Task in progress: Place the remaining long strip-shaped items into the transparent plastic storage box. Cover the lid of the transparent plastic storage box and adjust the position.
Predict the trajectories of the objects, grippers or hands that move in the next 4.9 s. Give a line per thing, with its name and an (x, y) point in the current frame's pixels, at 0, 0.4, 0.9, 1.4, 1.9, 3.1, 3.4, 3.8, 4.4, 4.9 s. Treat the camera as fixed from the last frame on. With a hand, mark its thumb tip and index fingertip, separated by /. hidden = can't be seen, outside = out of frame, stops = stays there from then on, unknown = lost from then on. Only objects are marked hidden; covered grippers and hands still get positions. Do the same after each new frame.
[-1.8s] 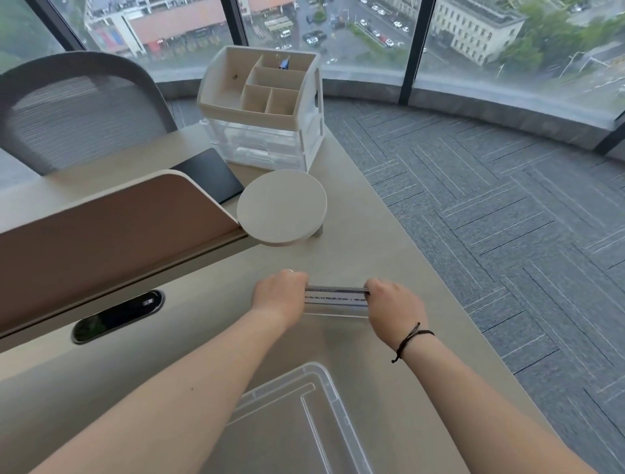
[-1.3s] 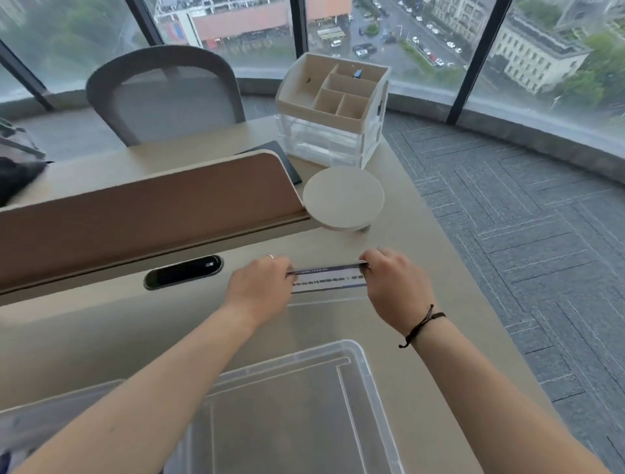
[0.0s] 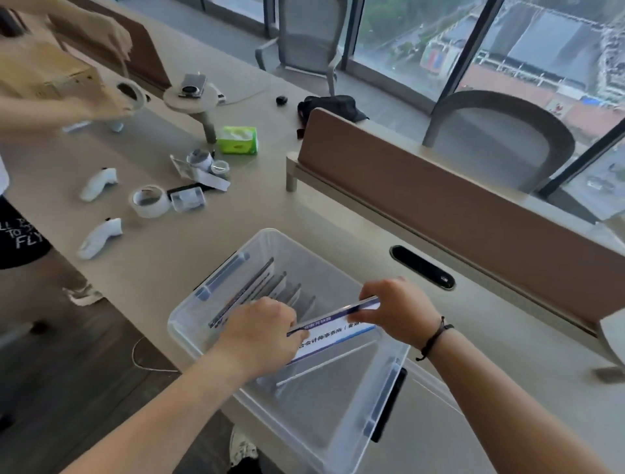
white and blue acrylic name sign: (332, 330) (336, 359) (334, 366) (327, 359) (324, 360) (331, 366) stops
transparent plastic box lid: (430, 435) (430, 435) (430, 435) (430, 435) (430, 435) (430, 435) (430, 435) (428, 470) (455, 473) (504, 444)
left hand: (311, 326)/(281, 335) (319, 368)/(289, 384) (314, 385)/(300, 397) (303, 388)/(297, 398) (306, 388)/(296, 395) (471, 425)/(448, 398) (420, 420)/(400, 378) (411, 420)/(389, 386) (437, 411)/(407, 382) (479, 355)/(485, 340)
right hand: (346, 315)/(364, 307) (345, 339)/(354, 324) (340, 351)/(344, 337) (333, 347)/(333, 328) (338, 345)/(333, 322) (517, 468)/(524, 458) outside outside outside outside

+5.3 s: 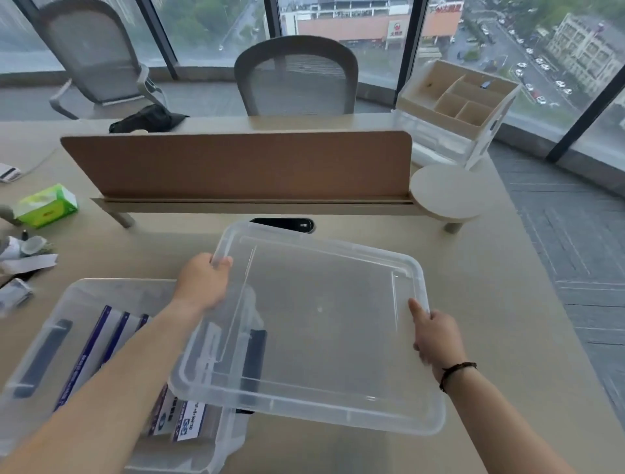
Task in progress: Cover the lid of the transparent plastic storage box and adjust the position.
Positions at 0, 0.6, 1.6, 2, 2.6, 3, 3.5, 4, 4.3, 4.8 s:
transparent plastic box lid: (317, 323) (145, 355) (122, 361) (127, 362) (130, 364) (163, 346) (220, 329) (235, 322) stops
transparent plastic storage box: (127, 376) (127, 376) (127, 376) (127, 376) (134, 376) (165, 356) (221, 340) (235, 333) stops
left hand: (225, 254)/(222, 272) (66, 290)/(64, 309) (53, 301)/(55, 325) (59, 309)/(48, 331) (55, 309)/(47, 333) (85, 295)/(76, 318) (139, 275)/(135, 299) (152, 273)/(138, 267) (153, 273)/(142, 284) (155, 277)/(152, 299)
right hand: (413, 302)/(422, 325) (246, 311)/(254, 342) (227, 328)/(240, 353) (229, 332)/(240, 355) (232, 332)/(242, 361) (258, 314)/(271, 340) (318, 298)/(327, 326) (328, 290)/(350, 306) (326, 288)/(346, 316) (333, 297)/(342, 314)

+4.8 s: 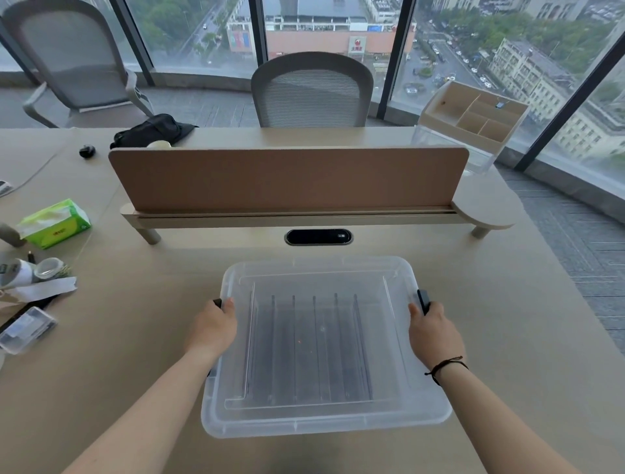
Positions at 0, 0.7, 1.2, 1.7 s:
left hand: (228, 296)/(225, 319) (239, 296)/(215, 308) (273, 300)/(235, 276) (271, 299)/(237, 277)
right hand: (417, 305)/(426, 322) (404, 309)/(425, 312) (371, 315)/(405, 297) (372, 310)/(406, 293)

